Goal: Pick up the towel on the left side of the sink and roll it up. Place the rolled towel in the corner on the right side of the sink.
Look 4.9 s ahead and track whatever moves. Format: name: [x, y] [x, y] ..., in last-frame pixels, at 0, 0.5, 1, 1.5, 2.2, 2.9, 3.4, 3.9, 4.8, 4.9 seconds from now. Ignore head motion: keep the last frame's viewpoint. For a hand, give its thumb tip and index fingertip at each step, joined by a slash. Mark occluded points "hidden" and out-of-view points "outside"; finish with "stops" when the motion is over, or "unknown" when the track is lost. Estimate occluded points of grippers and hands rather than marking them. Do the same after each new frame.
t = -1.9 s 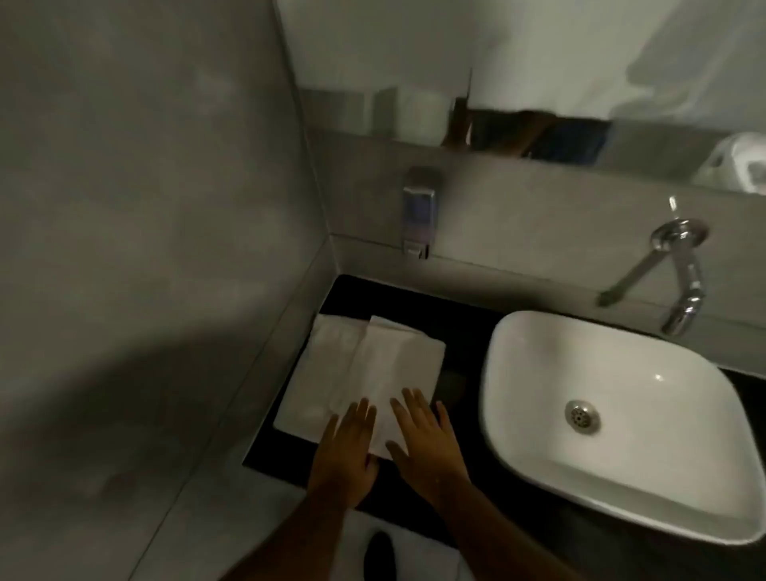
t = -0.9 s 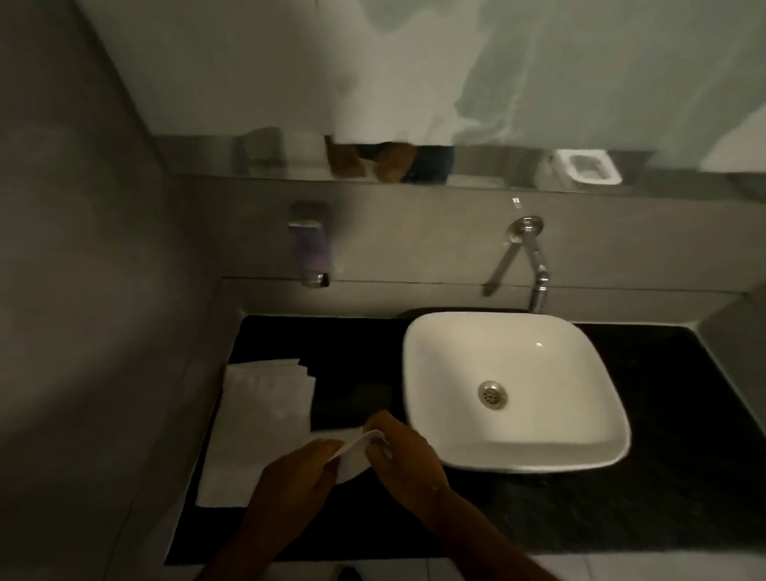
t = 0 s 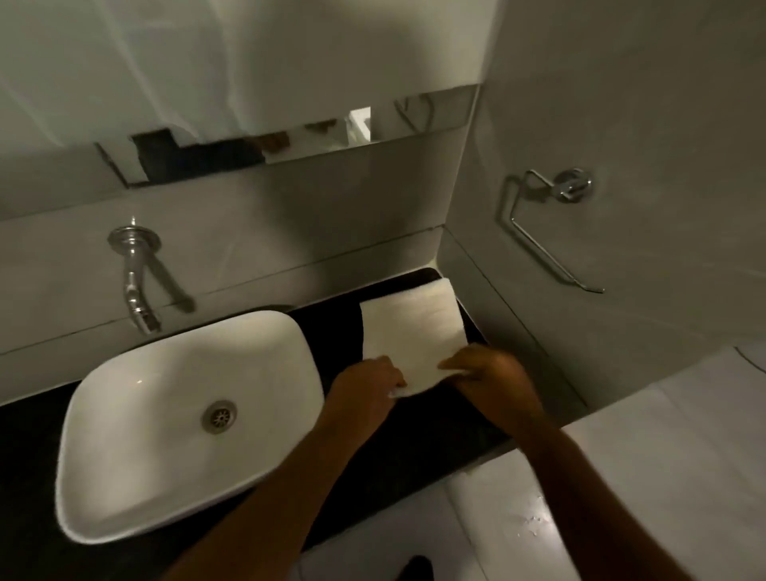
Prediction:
small white towel: [413, 335] [417, 390] [416, 387] [409, 390] [408, 403] [404, 386] [414, 355] [451, 266] [402, 284] [402, 284]
left hand: [387, 389]/[391, 393] [403, 441]/[409, 436] [413, 476]/[426, 458] [411, 430]/[416, 426] [397, 435]/[396, 419] [384, 412]/[370, 389] [418, 393]/[401, 405] [453, 291]/[437, 302] [345, 514]/[344, 512] outside/[280, 580]
right hand: [448, 380]/[439, 371] [446, 426]/[446, 428] [448, 429]/[452, 426] [437, 427]/[431, 421] [420, 438]/[415, 423] [405, 419]/[406, 411] [411, 416]/[411, 403] [472, 443]/[492, 405] [363, 465]/[367, 467] [304, 508]/[311, 508]

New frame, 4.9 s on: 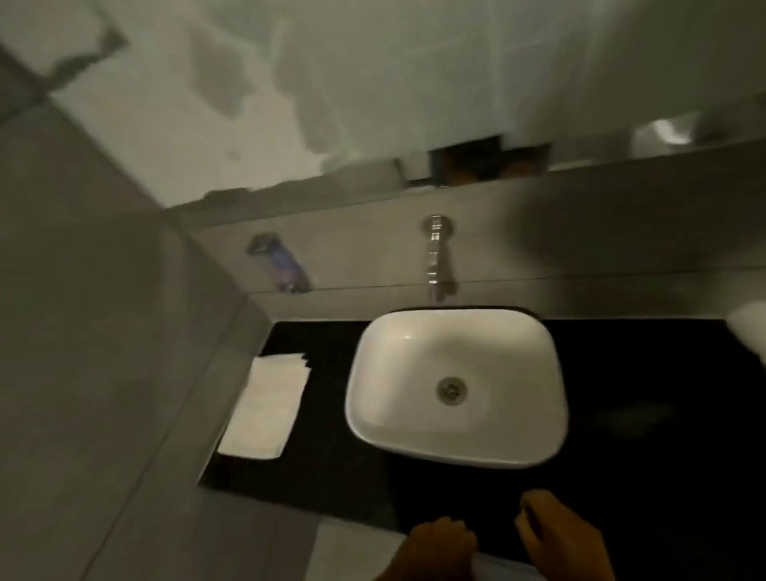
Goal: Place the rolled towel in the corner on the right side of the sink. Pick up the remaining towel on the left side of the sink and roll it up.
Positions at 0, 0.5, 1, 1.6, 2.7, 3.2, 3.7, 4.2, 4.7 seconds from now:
small white towel: [266, 406] [266, 406] [288, 412] [299, 422] [299, 429] [312, 434] [313, 426] [319, 434] [324, 418]
left hand: [466, 566]/[473, 564] [249, 475]/[251, 440] [267, 464]/[275, 446] [263, 477]/[275, 452] [255, 464]/[267, 453] [269, 482]/[271, 455] [266, 455]/[273, 432] [282, 431]/[286, 425] [283, 429]/[286, 429]
right hand: [519, 517]/[527, 522] [305, 483]/[305, 481] [274, 465]/[273, 440] [290, 454]/[292, 443] [286, 467]/[282, 450] [282, 446]/[287, 442] [285, 446]/[283, 430] [278, 445]/[288, 426] [297, 408]/[309, 404]

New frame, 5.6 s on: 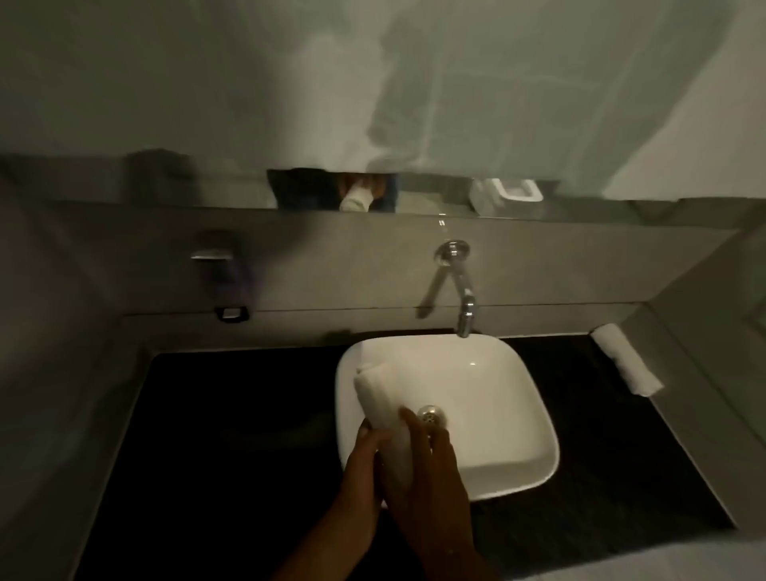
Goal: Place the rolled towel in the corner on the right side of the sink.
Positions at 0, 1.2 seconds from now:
small white towel: [387, 419] [606, 352]
left hand: [391, 434]/[397, 416] [588, 405]/[602, 372]
right hand: [378, 464]/[407, 408] [597, 379]/[593, 354]

